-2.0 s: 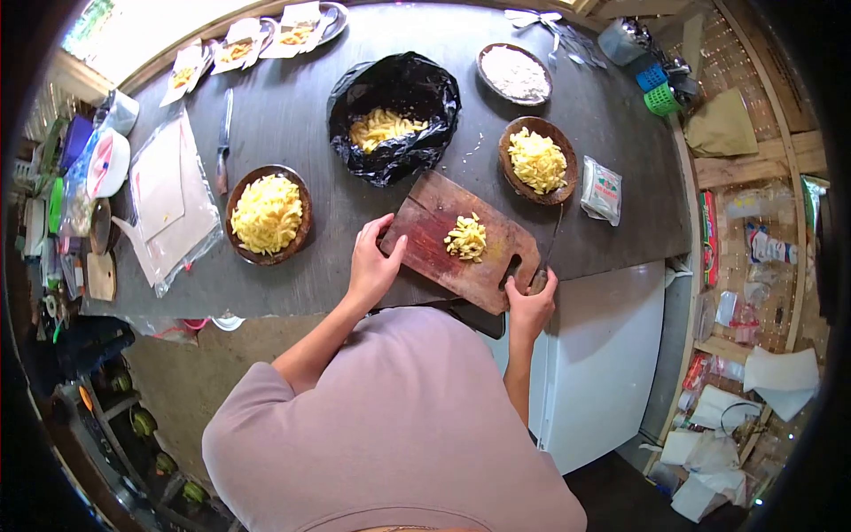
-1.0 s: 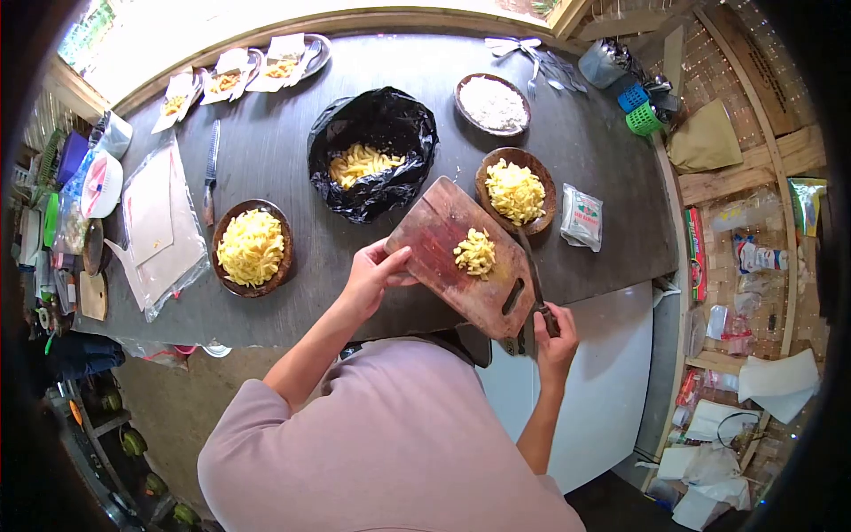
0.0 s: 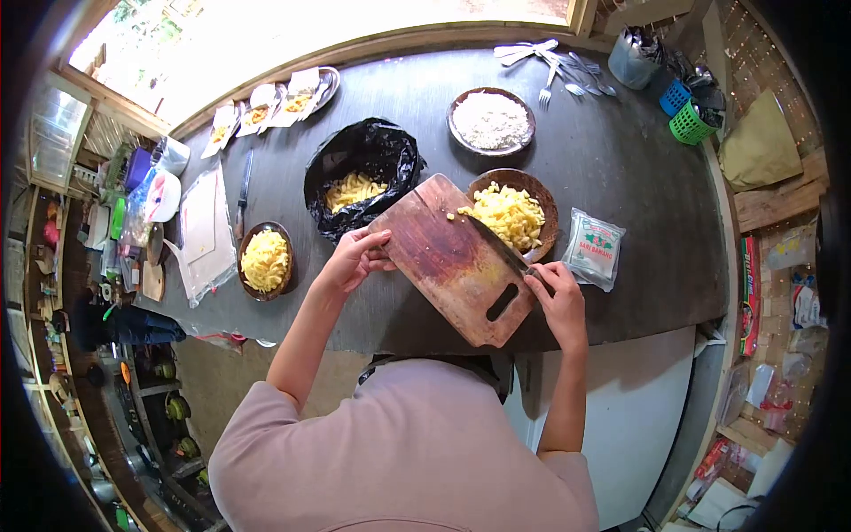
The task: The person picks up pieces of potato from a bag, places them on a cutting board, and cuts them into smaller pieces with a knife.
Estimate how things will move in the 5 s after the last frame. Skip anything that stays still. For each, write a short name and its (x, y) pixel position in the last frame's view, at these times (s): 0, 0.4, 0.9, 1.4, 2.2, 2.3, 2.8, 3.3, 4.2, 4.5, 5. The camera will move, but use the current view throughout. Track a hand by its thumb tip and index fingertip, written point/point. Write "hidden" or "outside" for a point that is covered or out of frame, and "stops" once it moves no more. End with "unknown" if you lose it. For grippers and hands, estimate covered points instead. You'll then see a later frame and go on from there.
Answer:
wooden cutting board: (452, 259) (452, 256) (443, 258) (428, 278) (394, 307) stops
dark-handled kitchen knife: (509, 253) (510, 250) (505, 247) (518, 249) (429, 257) (432, 255) (432, 241) (373, 233) (389, 239) (392, 232) (399, 232)
left hand: (383, 229)/(391, 227) (384, 219)/(391, 218) (381, 219)/(387, 218) (357, 266)/(364, 257) (349, 337)/(346, 329) (349, 341)/(343, 333) (356, 229)/(337, 201) (377, 255)/(373, 239) (384, 229)/(379, 202) (385, 235)/(360, 185) (387, 223)/(370, 184)
right hand: (527, 275)/(533, 264) (523, 278)/(532, 268) (506, 269)/(516, 263) (522, 279)/(532, 273) (436, 279)/(444, 271) (437, 278)/(444, 271) (429, 266)/(439, 258) (379, 257)/(391, 242) (390, 264)/(401, 251) (394, 254)/(405, 242) (397, 254)/(409, 241)

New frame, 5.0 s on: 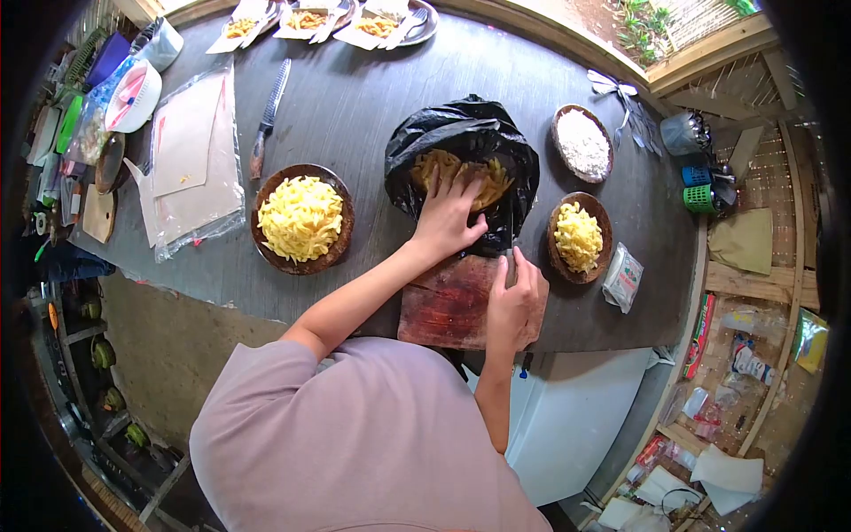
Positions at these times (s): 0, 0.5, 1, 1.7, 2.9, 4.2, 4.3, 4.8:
dark-handled kitchen knife: (509, 233) (512, 239) (522, 266) (521, 312) (513, 347) (490, 329) (488, 328) (493, 351)
yellow potato strips: hidden (473, 192) (478, 196) (471, 161) (478, 308) (471, 299) (472, 298) (482, 307)
left hand: (480, 212)/(478, 166) (486, 198)/(477, 178) (469, 189)/(470, 182) (472, 151)/(470, 134) (481, 313)/(487, 296) (472, 310)/(481, 305) stops
right hand: (505, 256)/(518, 245) (505, 265)/(518, 252) (510, 299)/(526, 285) (515, 339)/(527, 321) (504, 370)/(519, 352) (490, 358)/(496, 332) (488, 358)/(494, 333) (486, 379)/(497, 357)

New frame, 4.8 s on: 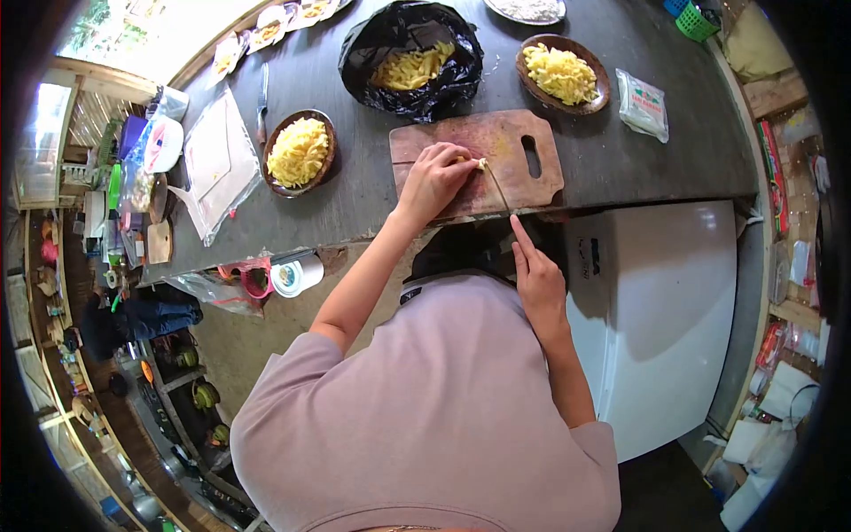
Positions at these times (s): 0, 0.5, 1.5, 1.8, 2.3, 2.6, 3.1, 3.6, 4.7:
dark-handled kitchen knife: (505, 203) (499, 198) (498, 202) (493, 195) (499, 210) (499, 201) (487, 193) (497, 206) (494, 207)
left hand: (467, 169)/(477, 161) (466, 169)/(474, 159) (465, 170)/(470, 159) (462, 173)/(470, 161) (465, 171)/(471, 162) (462, 170)/(469, 161) (457, 171)/(467, 161) (458, 170)/(464, 161) (459, 165)/(460, 151)
right hand: (513, 243)/(514, 210) (509, 234)/(506, 202) (505, 239)/(505, 208) (502, 229)/(500, 198) (508, 251)/(507, 218) (512, 240)/(511, 208) (497, 228)/(495, 198) (511, 247)/(509, 215) (509, 247)/(508, 215)

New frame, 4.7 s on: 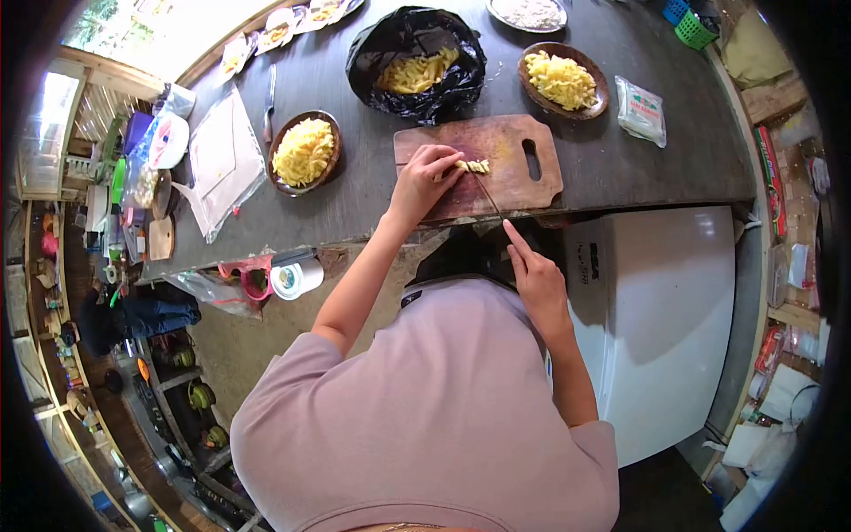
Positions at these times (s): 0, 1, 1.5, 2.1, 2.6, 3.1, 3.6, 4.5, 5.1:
dark-handled kitchen knife: (495, 207) (478, 190) (482, 196) (472, 189) (490, 190) (489, 200) (489, 206) (491, 210) (481, 205)
left hand: (461, 167)/(463, 153) (454, 167)/(454, 160) (451, 170)/(453, 162) (449, 174)/(451, 165) (444, 169)/(442, 160) (452, 173)/(455, 168) (450, 180)/(460, 171) (443, 186)/(458, 173) (443, 192)/(456, 171)
right hand: (510, 247)/(508, 216) (487, 225)/(485, 193) (494, 231)/(493, 202) (484, 219)/(478, 189) (499, 227)/(496, 200) (499, 234)/(496, 204) (501, 241)/(497, 211) (507, 247)/(502, 217) (494, 242)/(491, 211)

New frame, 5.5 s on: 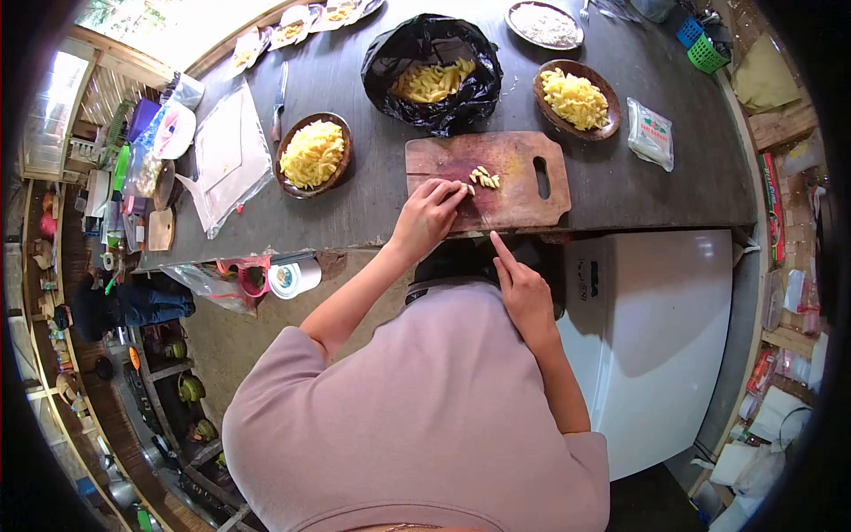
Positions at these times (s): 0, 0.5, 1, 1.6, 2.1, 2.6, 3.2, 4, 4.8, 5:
dark-handled kitchen knife: (487, 223) (491, 231) (487, 226) (478, 207) (491, 226) (484, 220) (490, 228) (468, 203) (476, 217) (463, 205)
left hand: (451, 208)/(465, 185) (450, 208)/(465, 184) (447, 207)/(462, 183) (451, 206)/(459, 184) (448, 207)/(456, 182) (448, 209)/(455, 184) (448, 214)/(453, 187) (443, 213)/(448, 186) stops
right hand: (495, 259)/(493, 228) (502, 269)/(501, 239) (495, 260)/(493, 229) (491, 239)/(485, 211) (506, 262)/(502, 232) (498, 254)/(492, 224) (505, 263)/(499, 233) (486, 233)/(477, 206) (493, 249)/(486, 219) (483, 236)/(473, 209)

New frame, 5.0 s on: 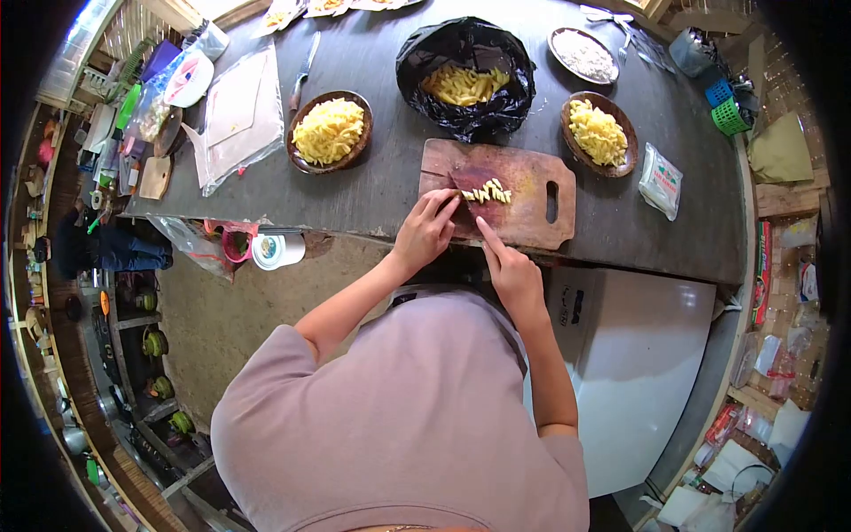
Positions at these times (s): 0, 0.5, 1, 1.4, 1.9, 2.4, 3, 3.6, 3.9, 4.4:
dark-handled kitchen knife: (472, 213) (487, 235) (472, 218) (484, 243) (478, 233) (480, 228) (473, 223) (487, 230) (535, 232) (524, 221)
left hand: (447, 218)/(458, 194) (447, 216)/(456, 191) (447, 216)/(454, 192) (445, 216)/(452, 192) (444, 215)/(452, 194) (447, 216)/(452, 193) (444, 216)/(450, 194) (444, 213)/(453, 192) (462, 203)/(462, 173) (492, 181)/(496, 156)
right hand: (486, 247)/(482, 219) (497, 273)/(498, 242) (479, 247)/(478, 218) (492, 281)/(492, 250) (487, 267)/(485, 237) (491, 259)/(488, 230) (483, 250)/(480, 221) (497, 261)/(498, 233) (532, 259)/(538, 235) (522, 247)/(530, 224)

